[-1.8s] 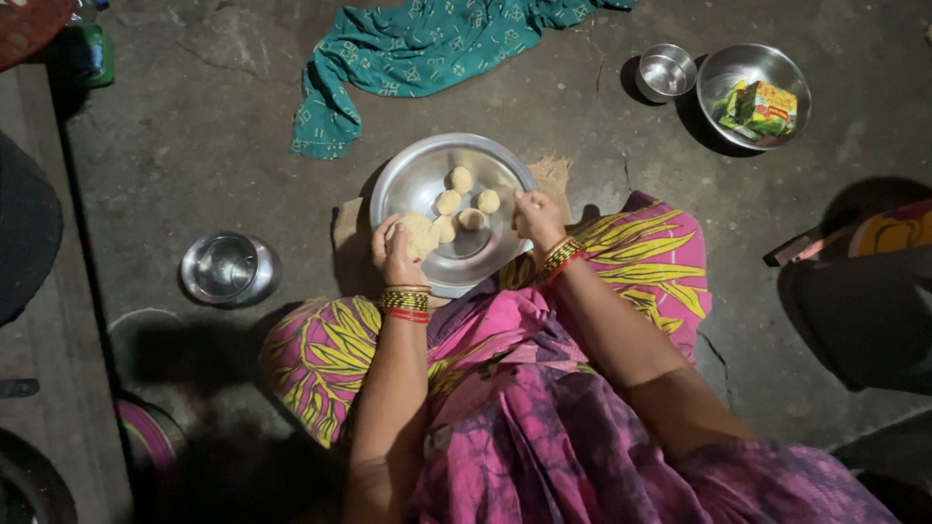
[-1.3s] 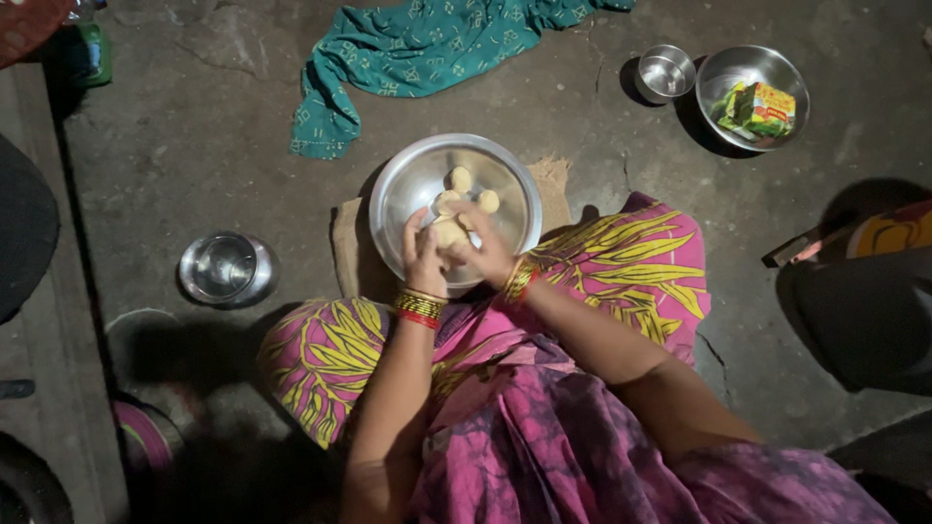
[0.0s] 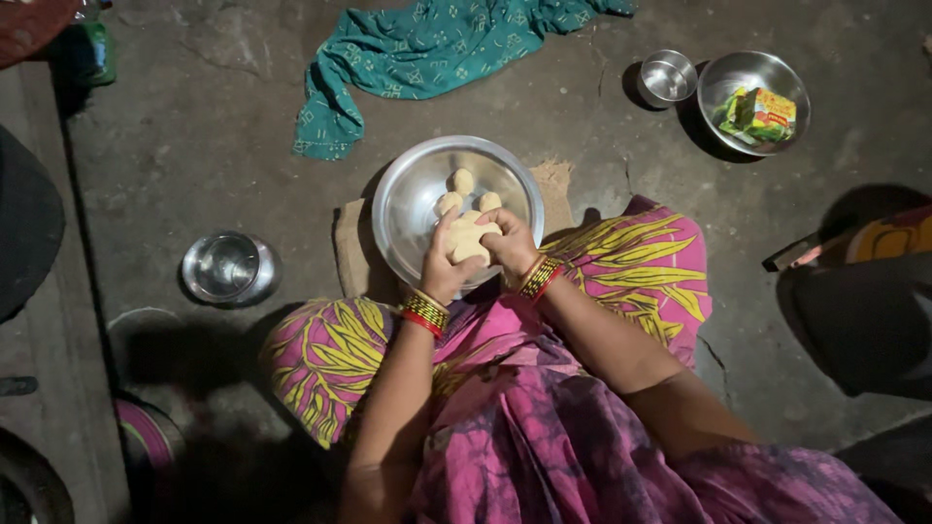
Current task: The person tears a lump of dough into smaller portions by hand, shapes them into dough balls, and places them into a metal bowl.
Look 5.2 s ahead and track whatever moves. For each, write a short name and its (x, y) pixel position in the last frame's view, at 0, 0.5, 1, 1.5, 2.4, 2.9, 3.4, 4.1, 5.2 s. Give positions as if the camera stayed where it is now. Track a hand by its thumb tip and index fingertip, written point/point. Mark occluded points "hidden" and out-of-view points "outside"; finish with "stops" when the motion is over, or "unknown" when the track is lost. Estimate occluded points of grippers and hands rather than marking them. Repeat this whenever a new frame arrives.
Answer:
large dough lump: (469, 239) (465, 242) (464, 249) (455, 253) (457, 242) (459, 242) (449, 246) (466, 234) (397, 224)
small dough ball: hidden hidden hidden hidden hidden (490, 240) (482, 250) (501, 240) (527, 195)
left hand: (481, 258)/(455, 210) (471, 249)/(458, 216) (454, 237)/(454, 223) (438, 232)/(443, 222) (458, 245)/(449, 217) (459, 249)/(453, 219) (418, 223)/(464, 223) (461, 244)/(464, 228) (411, 228)/(385, 216)
right hand: (481, 237)/(477, 219) (475, 243)/(477, 231) (472, 258)/(475, 235) (457, 273)/(449, 231) (473, 247)/(469, 229) (477, 250)/(475, 238) (469, 258)/(470, 250) (510, 216)/(489, 219) (544, 196)/(532, 176)

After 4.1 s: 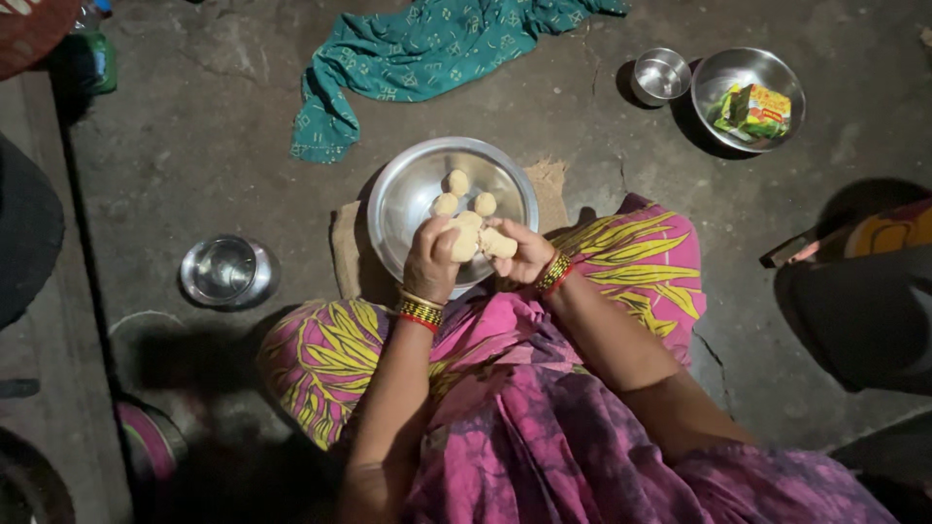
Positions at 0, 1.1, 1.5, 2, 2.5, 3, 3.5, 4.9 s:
large dough lump: (462, 239) (396, 231) (403, 233) (404, 232) (404, 233) (407, 233) (422, 230) (453, 244)
small dough ball: (498, 243) (521, 198) (522, 221) (519, 234) (538, 211) (525, 226) (477, 236) hidden
left hand: (458, 248)/(459, 232) (409, 234)/(383, 224) (413, 236)/(388, 224) (415, 236)/(390, 224) (414, 236)/(390, 224) (417, 235)/(396, 221) (421, 231)/(403, 218) (454, 248)/(443, 219)
right hand: (506, 219)/(486, 223) (539, 199)/(526, 180) (525, 209)/(519, 199) (520, 194)/(514, 209) (554, 190)/(532, 195) (531, 191)/(525, 208) (476, 218)/(473, 198) (461, 269)/(455, 222)

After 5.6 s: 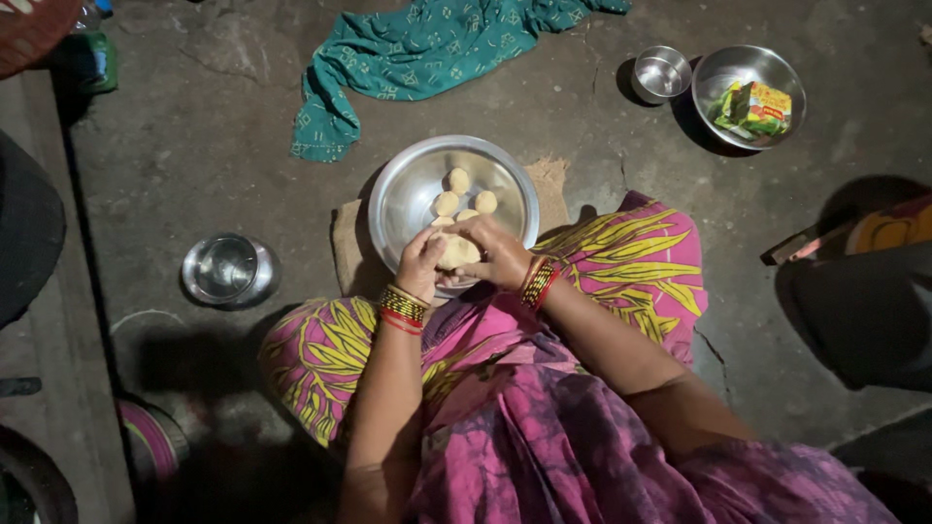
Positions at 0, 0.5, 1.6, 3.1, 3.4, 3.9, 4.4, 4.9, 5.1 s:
large dough lump: (456, 252) (457, 242) (455, 252) (391, 225) (402, 226) (408, 230) (406, 233) (411, 246) (410, 247)
small dough ball: hidden hidden hidden (512, 224) (503, 224) (507, 234) (532, 196) (533, 212) (492, 211)
left hand: (442, 241)/(448, 228) (461, 255)/(454, 226) (440, 241)/(443, 233) (415, 227)/(392, 210) (403, 226)/(398, 216) (410, 229)/(404, 218) (404, 230)/(400, 218) (390, 227)/(390, 227) (393, 233)/(386, 224)
right hand: (457, 272)/(447, 228) (480, 255)/(477, 241) (460, 271)/(453, 230) (541, 210)/(511, 203) (523, 208)/(493, 204) (498, 219)/(499, 215) (546, 197)/(535, 175) (524, 204)/(524, 197) (492, 192)/(489, 204)

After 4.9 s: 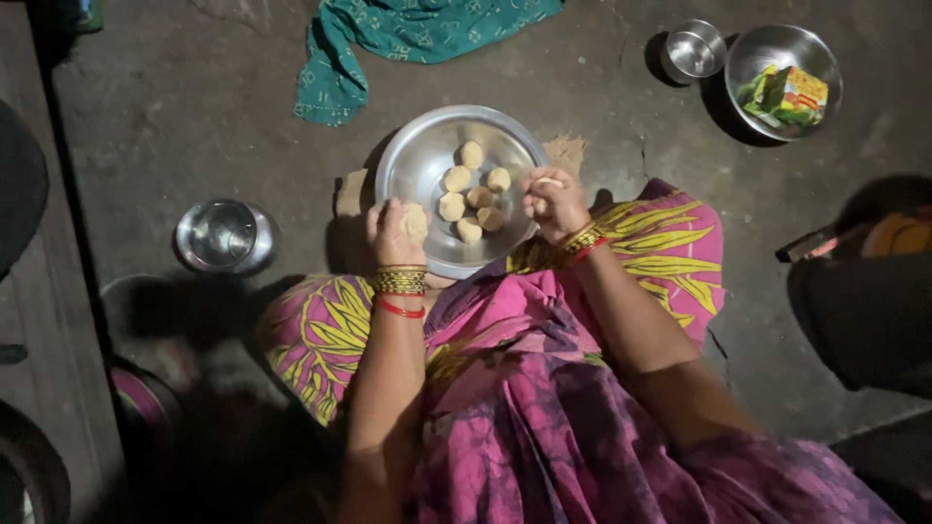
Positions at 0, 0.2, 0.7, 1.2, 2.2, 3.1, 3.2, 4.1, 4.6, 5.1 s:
large dough lump: (414, 223) (413, 224) (420, 231) (449, 238) (449, 249) (439, 235) (438, 233) (420, 229) stops
small dough ball: (543, 191) (500, 187) hidden hidden hidden (509, 223) (504, 213) (506, 183) (532, 184) (520, 196)
small dough ball: (451, 207) (451, 207) (450, 203) (449, 199) (462, 214) (451, 204) (429, 193) (405, 190) stops
left hand: (392, 202)/(392, 201) (395, 208)/(388, 198) (403, 209)/(398, 198) (450, 212)/(445, 185) (457, 217)/(461, 202) (456, 219)/(451, 191) (443, 201)/(428, 180) (395, 194)/(402, 176) (393, 191)/(396, 175) (400, 193)/(404, 177)
right hand: (535, 182)/(535, 175) (501, 167)/(496, 180) (462, 224)/(451, 210) (463, 206)/(460, 185) (476, 201)/(471, 198) (504, 194)/(494, 196) (515, 180)/(495, 184) (528, 171)/(515, 160) (543, 166)/(535, 164) (533, 155)/(518, 177)

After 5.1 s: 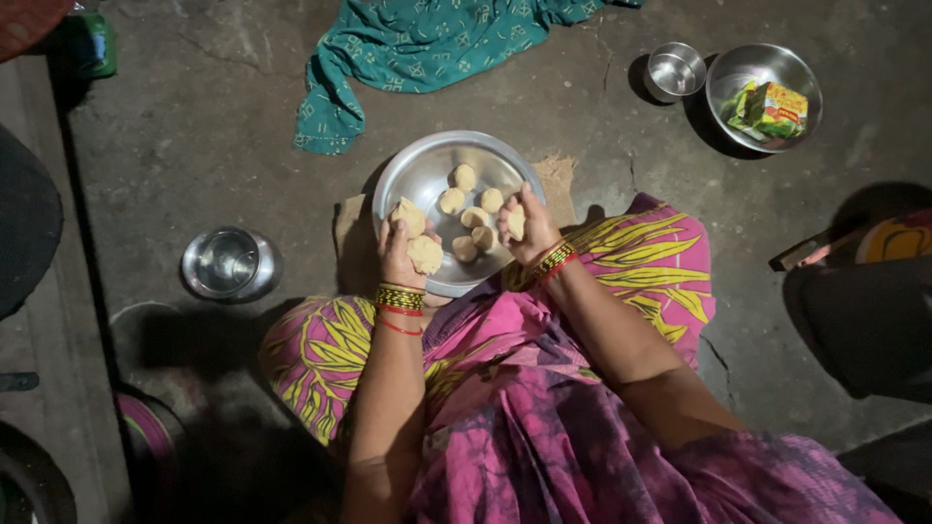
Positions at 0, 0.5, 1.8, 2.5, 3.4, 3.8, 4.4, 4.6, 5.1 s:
large dough lump: (425, 255) (426, 255) (441, 264) (413, 244) (408, 242) (409, 243) (417, 245) (422, 246) (428, 246)
small dough ball: (515, 221) (502, 208) hidden (507, 216) (522, 199) (534, 202) (516, 229) (504, 225) (504, 235)
small dough ball: (409, 220) (412, 221) (435, 226) (425, 222) stops
left hand: (400, 221)/(405, 205) (396, 221)/(409, 207) (414, 222)/(433, 211) (374, 224)/(401, 217) (379, 226)/(391, 215) (382, 225)/(392, 218) (388, 228)/(401, 219) (396, 226)/(408, 218) (404, 226)/(413, 221)
right hand: (526, 182)/(513, 203) (514, 194)/(499, 186) (462, 218)/(462, 187) (517, 192)/(508, 194) (547, 178)/(530, 179) (558, 181)/(528, 182) (521, 189)/(512, 209) (523, 193)/(500, 199) (508, 216)/(500, 206)

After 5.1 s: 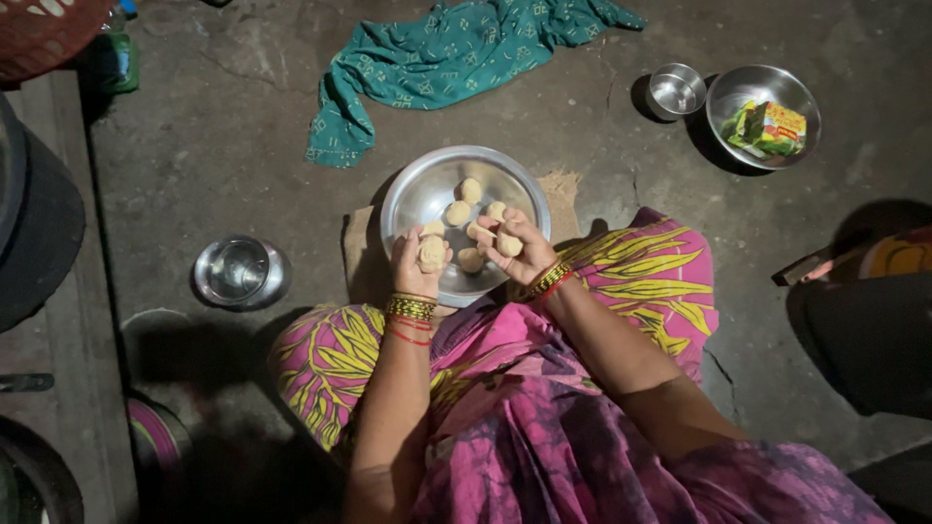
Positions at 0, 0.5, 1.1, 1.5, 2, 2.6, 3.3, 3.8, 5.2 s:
large dough lump: (433, 253) (429, 247) (456, 245) (472, 239) (473, 243) (470, 242) (471, 248) (466, 251) (471, 258)
small dough ball: (508, 243) (504, 241) (484, 238) (468, 235) (447, 232) stops
left hand: (409, 233)/(418, 228) (406, 234)/(419, 227) (416, 232)/(448, 220) (472, 258)/(464, 225) (467, 257)/(467, 228) (458, 252)/(460, 232) (466, 258)/(464, 241) (454, 250)/(465, 243) (476, 265)/(473, 251)
right hand: (512, 224)/(504, 215) (505, 208)/(504, 222) (456, 259)/(452, 229) (475, 236)/(472, 223) (473, 250)/(472, 235) (471, 248)/(469, 237) (472, 254)/(471, 242) (470, 258)/(463, 235) (483, 258)/(483, 250)

